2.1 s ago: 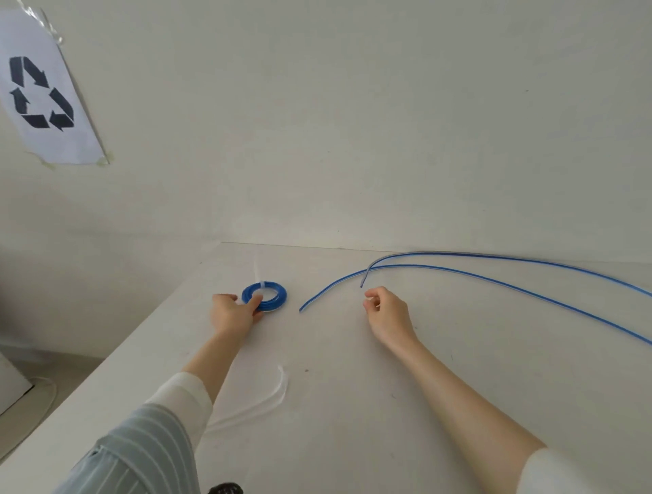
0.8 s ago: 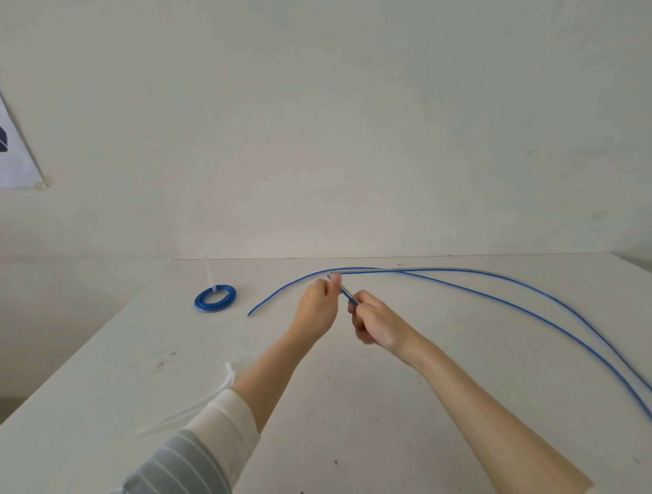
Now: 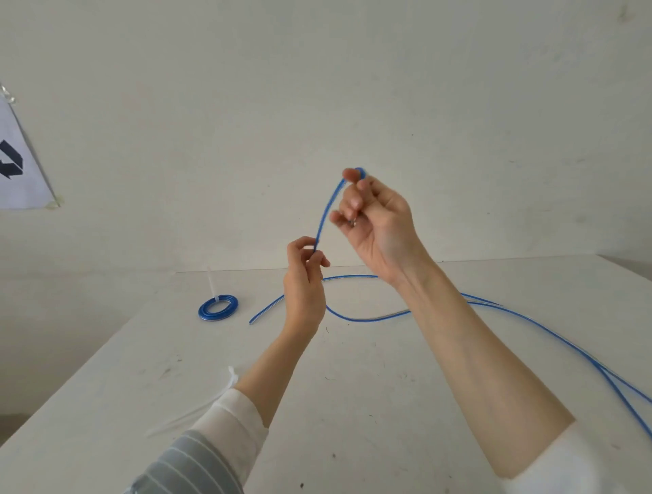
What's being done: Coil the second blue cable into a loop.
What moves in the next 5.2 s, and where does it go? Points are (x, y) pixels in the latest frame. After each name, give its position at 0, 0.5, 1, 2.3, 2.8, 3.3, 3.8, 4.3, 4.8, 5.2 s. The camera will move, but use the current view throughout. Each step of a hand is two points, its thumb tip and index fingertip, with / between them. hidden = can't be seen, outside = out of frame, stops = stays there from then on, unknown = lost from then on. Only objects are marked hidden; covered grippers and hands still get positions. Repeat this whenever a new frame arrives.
blue cable: (392, 316) (383, 331) (362, 357) (267, 190) (299, 214) (386, 211) (389, 240) (391, 231) (387, 250) (299, 195)
left hand: (311, 257)/(319, 246) (335, 264)/(348, 265) (336, 289)/(335, 284) (372, 186)/(394, 193) (402, 200)/(417, 201) (377, 219)/(391, 235) (379, 273)/(385, 273) (384, 287)/(382, 271) (343, 271)/(353, 277) (384, 229)/(378, 233)
right hand: (353, 184)/(340, 180) (362, 207)/(351, 205) (374, 272)/(362, 270) (416, 226)/(414, 247) (449, 208)/(449, 232) (421, 197)/(418, 223) (412, 191)/(396, 197) (385, 242)/(389, 246) (382, 267)/(390, 266) (398, 251)/(409, 272)

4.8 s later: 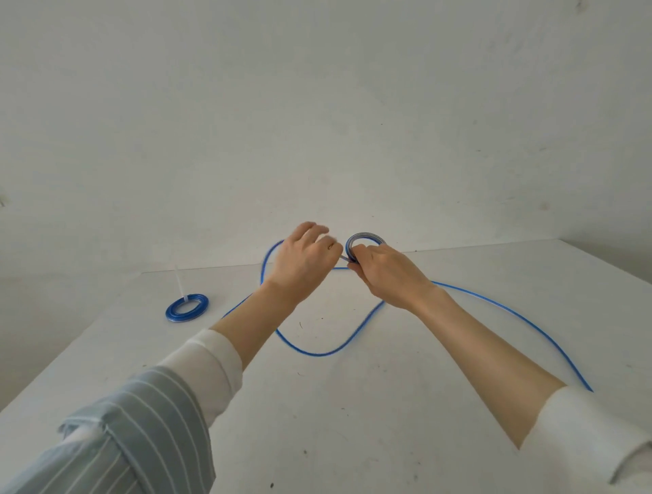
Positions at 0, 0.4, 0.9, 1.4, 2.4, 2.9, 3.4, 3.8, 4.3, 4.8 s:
blue cable: (359, 242) (267, 188) (362, 218) (358, 215) (372, 202) (364, 247) (348, 243) (353, 232) (369, 182) (366, 216)
left hand: (311, 265)/(322, 271) (349, 221)/(345, 226) (345, 173)/(342, 215) (338, 161)/(340, 209) (357, 266)/(355, 267) (329, 267)/(320, 269) (327, 212)/(327, 220) (337, 196)/(336, 223) (342, 229)/(358, 232) (354, 281)/(355, 276)
right hand: (352, 260)/(360, 258) (364, 244)/(376, 264) (385, 209)/(387, 243) (382, 199)/(385, 233) (362, 219)/(365, 225) (349, 268)/(364, 265) (357, 238)/(367, 262) (368, 222)/(373, 244) (399, 160)/(387, 192) (351, 231)/(362, 238)

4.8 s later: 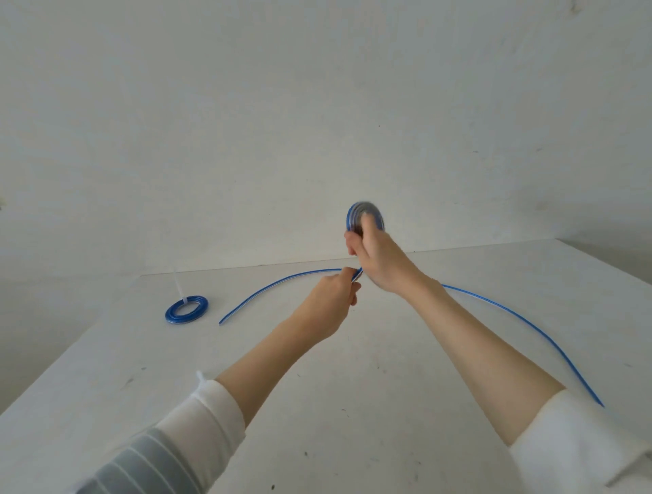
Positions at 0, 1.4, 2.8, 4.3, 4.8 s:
blue cable: (365, 217) (345, 274) (317, 270) (316, 294) (319, 307)
left hand: (353, 282)/(354, 277) (325, 252)/(337, 261) (289, 262)/(311, 271) (295, 282)/(307, 293) (298, 291)/(308, 302)
right hand: (350, 232)/(361, 239) (361, 246)/(365, 276) (330, 270)/(324, 275) (328, 273)/(320, 282) (328, 304)/(324, 301)

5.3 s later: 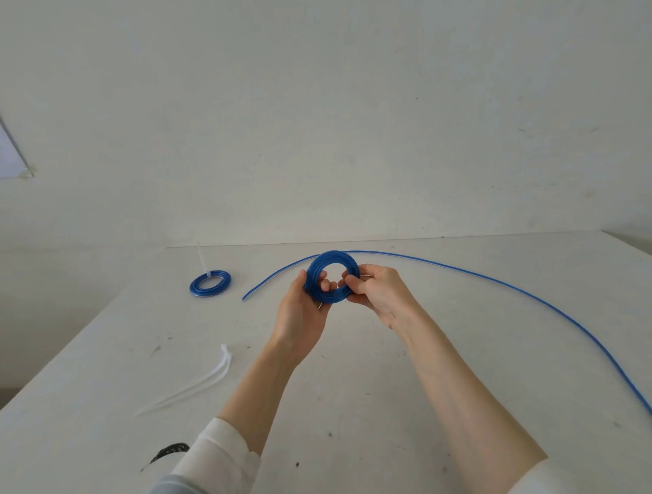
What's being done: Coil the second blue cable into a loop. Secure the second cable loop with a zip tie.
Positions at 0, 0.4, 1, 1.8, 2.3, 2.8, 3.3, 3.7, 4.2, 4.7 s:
blue cable: (332, 276) (285, 278) (207, 291) (275, 298) (296, 302) (286, 296) (287, 291) (301, 297) (296, 291) (292, 284)
white zip tie: (194, 390) (194, 390) (194, 387) (291, 278) (325, 280) (289, 295) (285, 289) (299, 296) stops
left hand: (307, 271)/(327, 277) (260, 273)/(279, 274) (181, 290)/(200, 290) (253, 290)/(265, 287) (275, 293)/(265, 283) (262, 279)/(285, 273) (264, 267)/(283, 261) (282, 271)/(300, 280) (271, 271)/(291, 267) (280, 280)/(286, 272)
right hand: (346, 279)/(342, 275) (297, 282)/(293, 277) (216, 371)/(215, 370) (297, 287)/(292, 296) (313, 284)/(312, 292) (289, 298)/(281, 291) (291, 265)/(285, 273) (289, 263)/(300, 275) (299, 267)/(297, 274) (293, 268)/(296, 277)

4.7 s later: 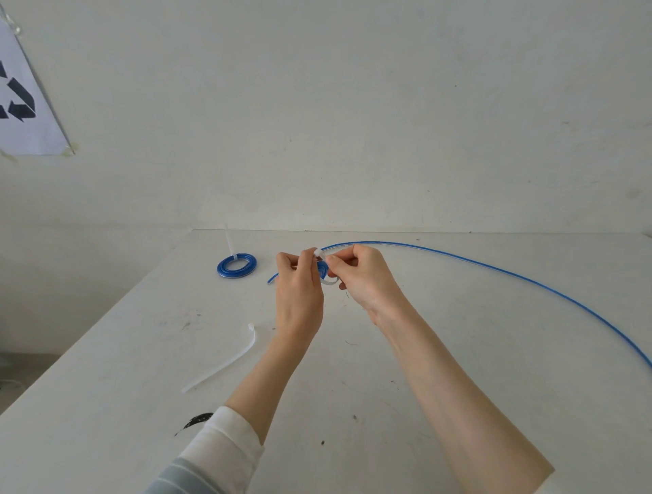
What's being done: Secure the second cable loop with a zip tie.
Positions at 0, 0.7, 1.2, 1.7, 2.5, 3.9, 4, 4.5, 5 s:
blue cable: (322, 269) (328, 280) (337, 294) (350, 303) (350, 298) (362, 292) (367, 287) (342, 288) (248, 240)
white zip tie: (329, 280) (334, 282) (344, 285) (351, 269) (351, 252) (373, 249) (379, 247) (357, 245) (239, 222)
left hand: (311, 265)/(316, 257) (315, 272)/(318, 278) (329, 277)/(335, 279) (338, 273)/(353, 283) (335, 266)/(346, 254) (349, 271)/(355, 276) (348, 277)/(363, 285) (331, 286)/(340, 284) (236, 245)/(233, 244)
right hand: (326, 253)/(328, 261) (329, 255)/(337, 254) (336, 257)/(336, 263) (356, 229)/(352, 241) (341, 261)/(347, 256) (366, 243)/(372, 245) (373, 237)/(380, 240) (351, 240)/(353, 243) (321, 274)/(323, 273)

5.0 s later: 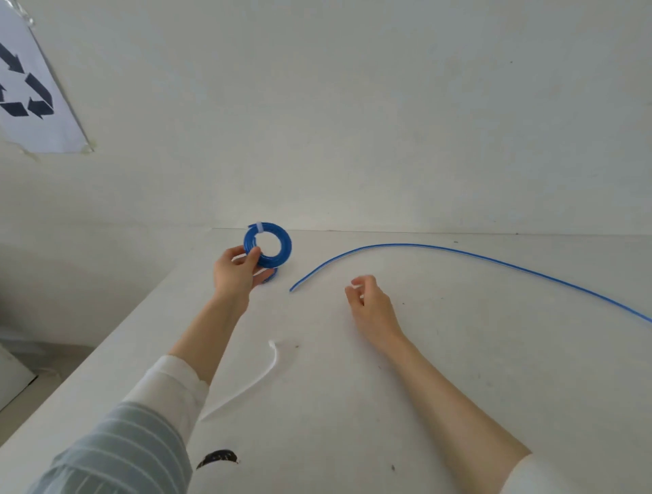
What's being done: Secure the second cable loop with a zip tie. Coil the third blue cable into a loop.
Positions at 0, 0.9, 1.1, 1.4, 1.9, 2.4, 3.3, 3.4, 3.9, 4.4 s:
blue cable: (268, 245) (257, 259) stops
blue cable: (474, 256) (474, 256) (473, 252) (494, 251) (515, 266) (584, 334) (442, 308) (442, 308) (390, 342) (377, 313)
white zip tie: (259, 226) (277, 245) stops
left hand: (256, 250)/(252, 249) (259, 272)/(263, 258) (309, 282)/(299, 277) (355, 302)/(355, 303) (385, 299)/(367, 306) (319, 223)/(344, 198) (416, 236)/(435, 236) (416, 236)/(436, 237) (403, 284)/(407, 282) (355, 274)/(380, 262)
right hand: (349, 284)/(351, 282) (355, 289)/(353, 283) (365, 285)/(362, 280) (387, 268)/(379, 281) (381, 266)/(374, 260) (381, 252)/(351, 256) (434, 168)/(417, 168) (428, 176)/(412, 177) (441, 228)/(422, 228) (445, 261)/(455, 266)

